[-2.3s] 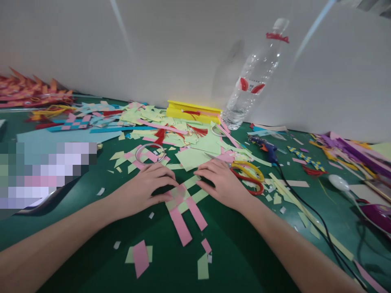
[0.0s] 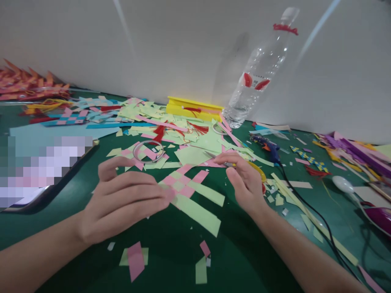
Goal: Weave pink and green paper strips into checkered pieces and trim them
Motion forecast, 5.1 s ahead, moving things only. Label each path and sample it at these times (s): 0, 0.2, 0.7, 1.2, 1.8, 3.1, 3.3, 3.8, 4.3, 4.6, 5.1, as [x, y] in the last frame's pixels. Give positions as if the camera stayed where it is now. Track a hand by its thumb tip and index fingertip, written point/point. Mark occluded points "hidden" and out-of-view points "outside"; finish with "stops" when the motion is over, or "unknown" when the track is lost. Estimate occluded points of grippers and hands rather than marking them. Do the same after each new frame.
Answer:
pink and green woven paper piece: [185, 190] [187, 200] stops
blue hot glue gun: [268, 146] [268, 146] [268, 146] [268, 146] [268, 146] [268, 146] [268, 146] [268, 145] [273, 138] [262, 139] [226, 170]
left hand: [156, 199]/[171, 201] [172, 212]/[179, 208] [175, 208]/[182, 209] [182, 215]/[186, 209] [187, 214]/[191, 204] [187, 209]/[191, 204] [186, 207]/[188, 207] [181, 197]/[172, 211] [182, 201]/[192, 182] [182, 199]/[190, 199] [177, 197]/[190, 195]
right hand: [227, 167]/[217, 163] [233, 161]/[222, 160] [220, 189]/[220, 189] [208, 240]/[204, 222] [205, 235]/[199, 220] [208, 238]/[198, 218] [244, 176]/[236, 177] [269, 149]/[276, 153] [273, 146]/[278, 146] [256, 151]/[272, 144] [234, 184]/[237, 166]

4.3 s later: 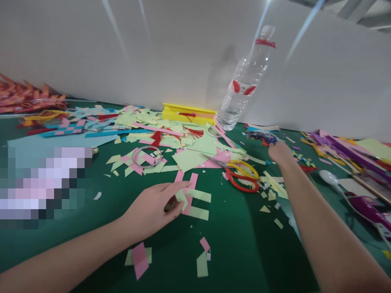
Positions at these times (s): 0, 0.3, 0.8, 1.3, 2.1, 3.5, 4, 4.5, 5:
blue hot glue gun: [264, 138] [252, 139] [221, 170] [213, 176] [212, 177] [211, 178] [212, 178] [214, 179] [219, 181]
left hand: [182, 201]/[190, 183] [182, 199]/[189, 199] [177, 197]/[189, 195] [176, 193]/[183, 185] stops
right hand: [264, 145]/[269, 145] [249, 151]/[262, 144] [229, 182]/[231, 165] [226, 188]/[224, 171] [225, 187]/[223, 173] [227, 188]/[221, 174] [228, 188]/[221, 173] [227, 189]/[225, 174] [231, 187]/[228, 175]

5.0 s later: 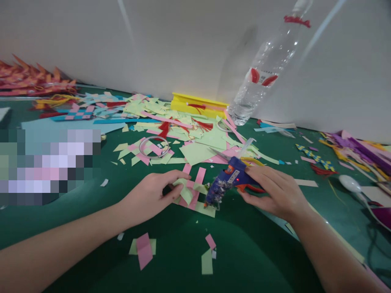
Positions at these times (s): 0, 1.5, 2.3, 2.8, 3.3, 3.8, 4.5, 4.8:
blue hot glue gun: [230, 178] [276, 142] [280, 147] stops
scissors with red and yellow handles: [242, 165] [242, 165] [242, 165] [241, 166] [241, 169] [237, 188] [232, 193] [235, 192]
left hand: [184, 186]/[189, 181] [184, 186]/[189, 179] [184, 193]/[192, 191] [184, 197]/[193, 200] [182, 193]/[186, 192] [184, 194]/[182, 195] [181, 196]/[182, 198] [181, 197]/[183, 197]
right hand: [243, 186]/[241, 172] [272, 144]/[287, 148] [248, 170]/[241, 164] [247, 173]/[247, 166] [251, 179]/[252, 170] [245, 174]/[248, 183] [238, 177]/[241, 186] [241, 175]/[244, 185]

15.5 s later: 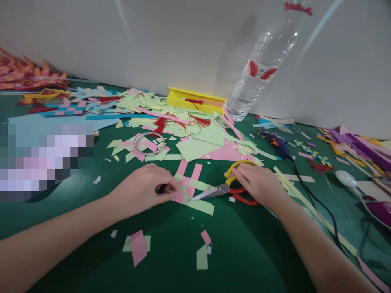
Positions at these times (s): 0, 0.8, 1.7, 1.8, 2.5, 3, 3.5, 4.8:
pink and green woven paper piece: [191, 190] [190, 190] [190, 189] [190, 189] [190, 189] [188, 190] [185, 192] [182, 195]
scissors with red and yellow handles: [227, 189] [232, 188] [244, 162] [244, 160] [242, 159] stops
left hand: [176, 194]/[178, 195] [176, 193]/[178, 194] [177, 186]/[176, 186] [177, 185]/[176, 181] [176, 181]/[177, 173] [181, 198]/[175, 174] [176, 193]/[180, 174] [173, 192]/[173, 180]
right hand: [235, 171]/[238, 179] [240, 171]/[243, 178] [256, 160]/[257, 168] [255, 160]/[256, 167] [252, 163]/[253, 162] [249, 162]/[247, 162] [252, 160]/[249, 158] [253, 159]/[248, 158]

